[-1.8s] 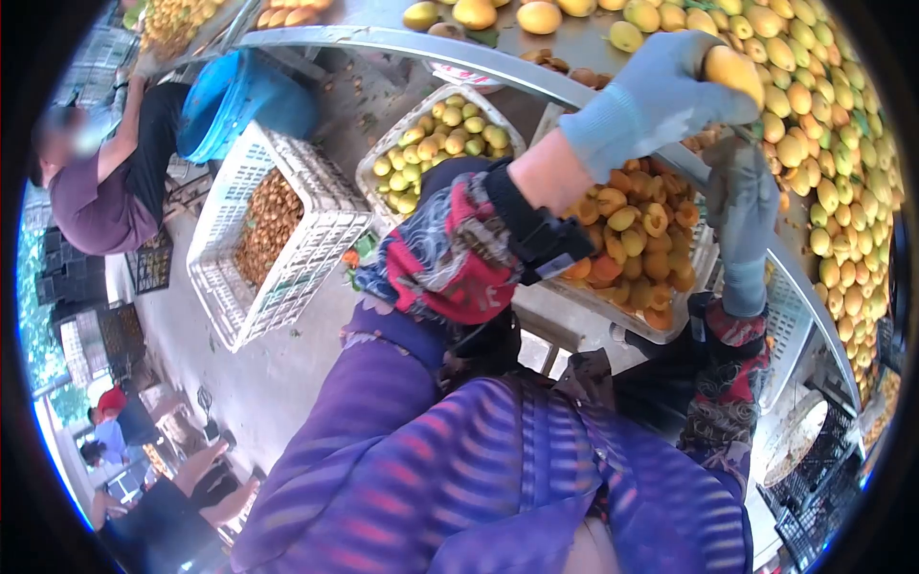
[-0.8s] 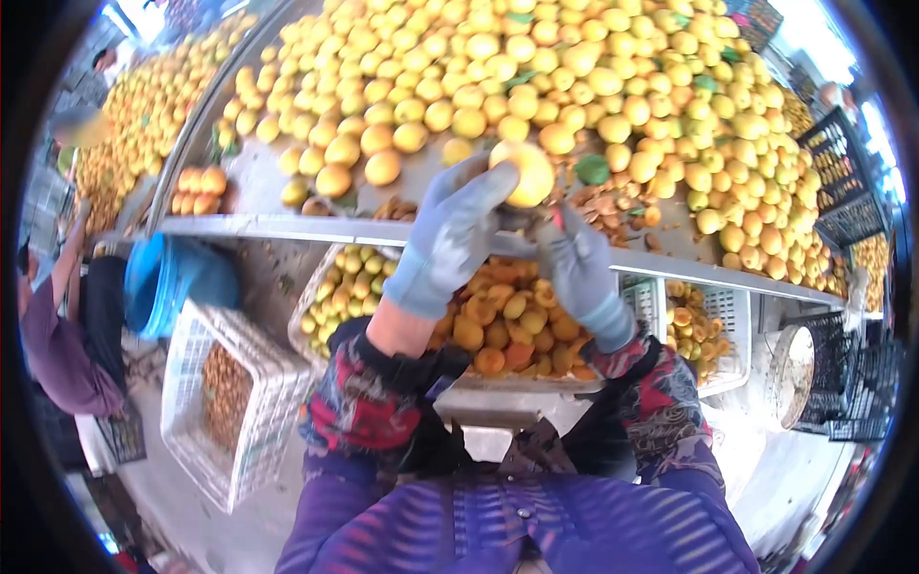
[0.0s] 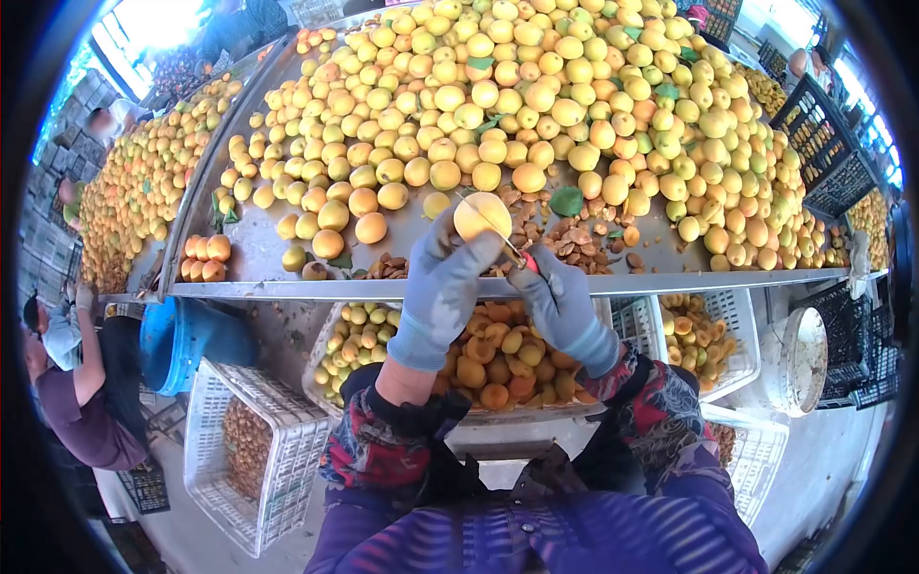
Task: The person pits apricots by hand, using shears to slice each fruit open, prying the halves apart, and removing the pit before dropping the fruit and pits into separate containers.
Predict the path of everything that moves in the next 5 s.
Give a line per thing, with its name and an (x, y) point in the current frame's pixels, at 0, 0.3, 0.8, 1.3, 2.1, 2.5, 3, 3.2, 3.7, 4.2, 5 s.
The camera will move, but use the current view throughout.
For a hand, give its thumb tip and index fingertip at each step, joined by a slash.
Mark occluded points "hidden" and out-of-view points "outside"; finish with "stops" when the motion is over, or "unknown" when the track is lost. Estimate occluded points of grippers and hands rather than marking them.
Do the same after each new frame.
red-handled curved pitting knife: (517, 253) (525, 253) (519, 254) (513, 262) (561, 200) (585, 215) (546, 251) (611, 191) (610, 194) (614, 194) (604, 195)
yellow apricot: (482, 220) (489, 220) (484, 221) (471, 222) (511, 236) (537, 245) (522, 264) (543, 250) (551, 261) (547, 252) (540, 249)
left hand: (481, 233)/(488, 198) (497, 241)/(480, 192) (500, 244)/(485, 199) (489, 235)/(460, 182) (508, 242)/(488, 190) (539, 250)/(527, 204) (497, 234)/(523, 234) (494, 238)/(528, 238) (507, 255)/(540, 257) (487, 245)/(526, 227) (481, 241)/(513, 215)
right hand: (512, 276)/(526, 279) (517, 276)/(529, 280) (518, 275)/(529, 281) (508, 281)/(521, 282) (543, 236)/(532, 215) (548, 232)/(545, 225) (522, 257)/(537, 241) (587, 214)/(557, 216) (599, 216)/(569, 223) (615, 207)/(573, 220) (610, 205)/(567, 215)

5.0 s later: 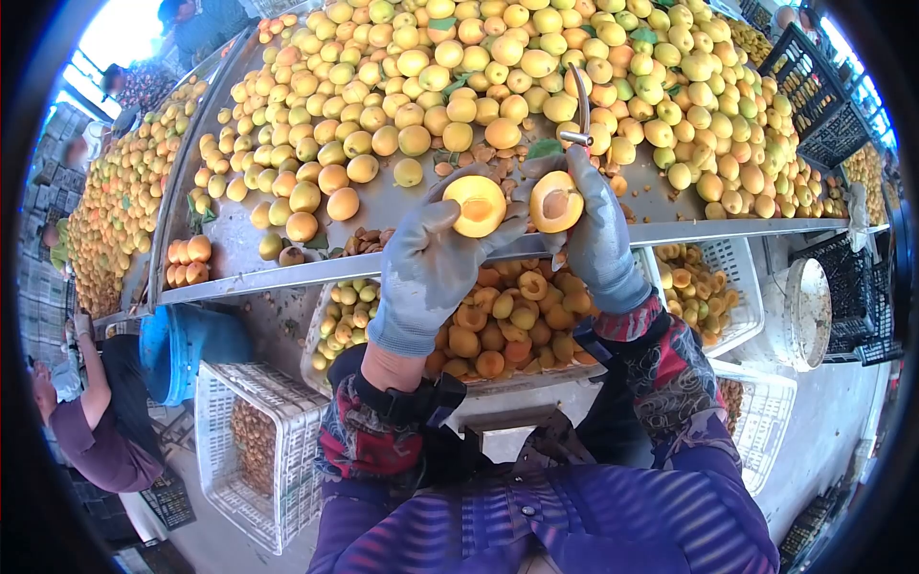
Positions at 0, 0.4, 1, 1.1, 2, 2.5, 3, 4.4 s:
red-handled curved pitting knife: (579, 139) (570, 141) (531, 169) (526, 171) (562, 151) (554, 146) (656, 125) (639, 136)
yellow apricot: (513, 204) (514, 218) (501, 243) (497, 246) (513, 213) (503, 204) (513, 221) (549, 222)
left hand: (444, 201)/(480, 170) (464, 201)/(481, 189) (518, 230)/(506, 217) (504, 249)/(508, 231) (538, 239)/(509, 183) (499, 209)/(497, 170) (525, 232)/(514, 187) (565, 244)/(551, 186)
right hand: (587, 150)/(540, 165) (585, 152)/(531, 173) (526, 189)/(517, 197) (518, 196)/(516, 205) (543, 179)/(519, 180) (539, 176)/(526, 168) (627, 132)/(591, 141) (654, 131)/(605, 144)

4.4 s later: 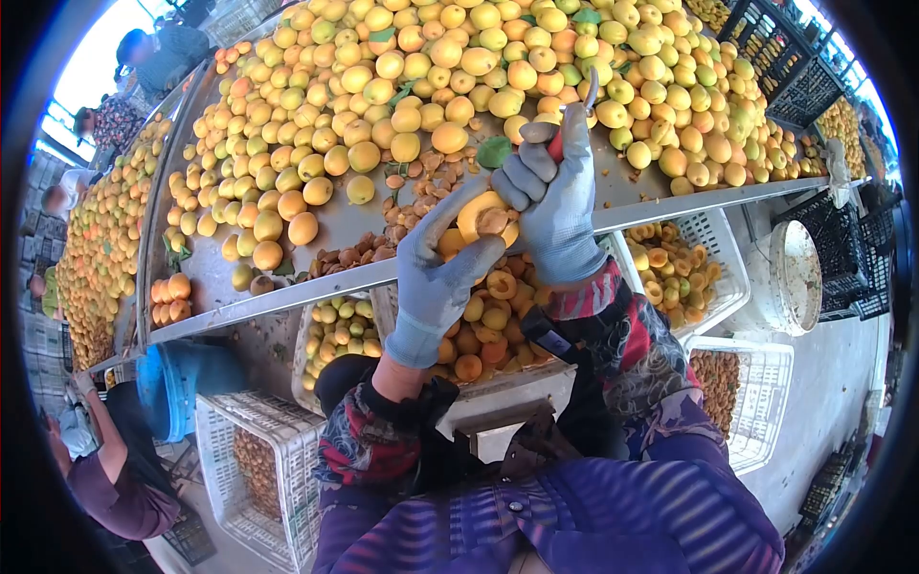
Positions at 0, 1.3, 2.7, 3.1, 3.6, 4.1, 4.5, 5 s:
red-handled curved pitting knife: (572, 122) (550, 123) (418, 194) (408, 221) (413, 224) (418, 224) (411, 227) (409, 232)
yellow apricot: (485, 225) (463, 243) hidden hidden hidden hidden hidden hidden
yellow-orange apricot: (302, 228) (302, 228) (380, 194) (366, 197) (367, 200) (373, 195) (361, 200) (351, 197)
left hand: (502, 246)/(485, 187) (450, 219)/(469, 203) (382, 221)/(366, 161) (379, 223)/(358, 162) (394, 225)/(366, 169) (385, 210)/(376, 170) (351, 201)/(355, 167) (325, 197)/(339, 170)
right hand: (589, 113)/(535, 135) (569, 115)/(505, 131) (435, 200)/(427, 234) (426, 227)/(420, 260) (428, 234)/(420, 263) (426, 243)/(427, 257) (417, 250)/(428, 264) (414, 253)/(427, 263)

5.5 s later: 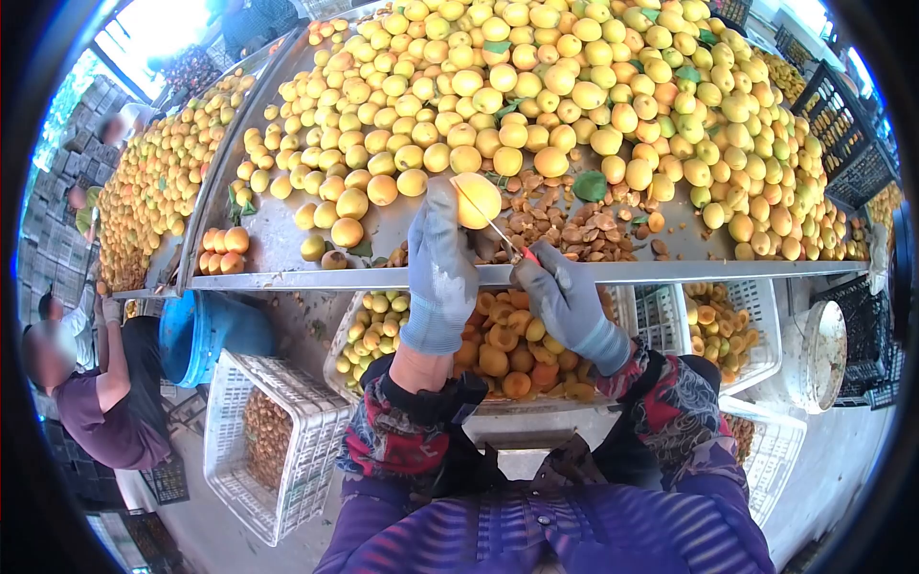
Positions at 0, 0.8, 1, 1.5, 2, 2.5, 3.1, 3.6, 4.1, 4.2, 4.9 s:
red-handled curved pitting knife: (518, 250) (524, 248) (521, 256) (573, 206) (613, 208) (591, 231) (713, 190) (659, 212) (663, 185) (660, 185) (675, 187)
yellow-orange apricot: (475, 201) (494, 206) (472, 196) (552, 234) (557, 241) (554, 258) (591, 274) (576, 277) (583, 275) (581, 273) (546, 254)
left hand: (454, 190)/(482, 189) (470, 192)/(498, 194) (436, 184)/(482, 192) (535, 229)/(542, 200) (506, 208)/(555, 235) (513, 219)/(541, 216) (601, 294)/(608, 254) (591, 311)/(586, 245) (590, 308)/(580, 226) (592, 303)/(579, 225) (527, 209)/(560, 239)
right hand: (525, 265)/(527, 279) (525, 266)/(535, 278) (531, 271)/(536, 287) (549, 244)/(548, 226) (593, 240)/(575, 231) (604, 243)/(571, 256) (696, 200)/(645, 206) (642, 223)/(602, 232) (675, 192)/(627, 214) (675, 190)/(627, 210) (685, 187)/(640, 196)

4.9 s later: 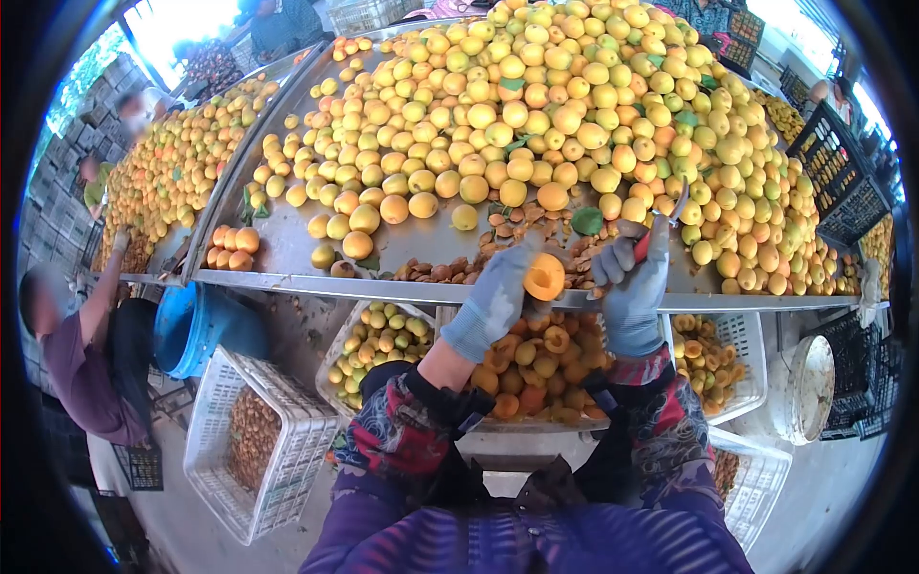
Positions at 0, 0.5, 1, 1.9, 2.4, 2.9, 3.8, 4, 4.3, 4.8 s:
red-handled curved pitting knife: (662, 222) (664, 217) (640, 210) (547, 264) (537, 268) (536, 269) (543, 269) (543, 271) (539, 266) (537, 263)
yellow-orange apricot: (393, 210) (393, 210) (398, 208) (529, 228) (526, 236) (518, 226) (503, 224) (512, 231) (511, 234) (509, 225)
left hand: (529, 236)/(556, 265) (477, 244)/(480, 220) (406, 218)/(389, 203) (531, 238)/(530, 196) (539, 252)/(522, 203) (516, 231)/(518, 196) (496, 230)/(502, 193) (516, 243)/(512, 198) (513, 237)/(514, 202) (502, 216)/(513, 206)
right hand: (671, 222)/(629, 229) (667, 220)/(631, 230) (641, 222)/(610, 231) (563, 272)/(532, 299) (537, 288)/(525, 295) (535, 287)/(530, 292) (549, 283)/(533, 299) (547, 286)/(534, 304) (538, 284)/(531, 292) (534, 282)/(533, 286)

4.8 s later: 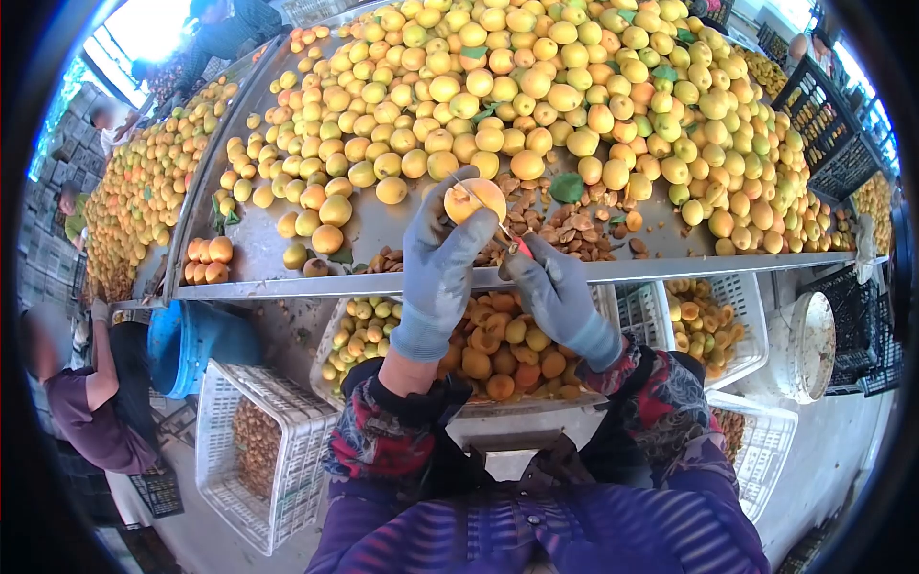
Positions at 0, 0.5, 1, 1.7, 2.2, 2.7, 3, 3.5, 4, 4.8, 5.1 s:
red-handled curved pitting knife: (513, 241) (510, 249) (506, 254) (510, 260) (534, 212) (575, 197) (597, 184) (619, 179) (571, 199) (579, 204) (593, 204)
yellow-orange apricot: (475, 204) (460, 198) (446, 197) (433, 197) (526, 241) (534, 248) (538, 239) (584, 212) (534, 237) (555, 249) (546, 231)
left hand: (464, 195)/(479, 182) (431, 185)/(464, 180) (427, 187)/(453, 181) (390, 181)/(439, 174) (512, 228)/(528, 218) (519, 231)/(537, 220) (487, 218)/(535, 224) (548, 274)/(556, 230) (536, 254)/(526, 206) (568, 267)/(545, 199) (561, 251)/(541, 206)
right hand: (511, 263)/(511, 266) (508, 267)/(521, 275) (506, 271)/(522, 274) (514, 278)/(525, 278) (514, 263)/(528, 212) (551, 242)/(544, 217) (598, 215)/(556, 222) (616, 208)/(574, 207) (562, 225)/(546, 217) (577, 223)/(558, 244) (579, 217)/(560, 230)

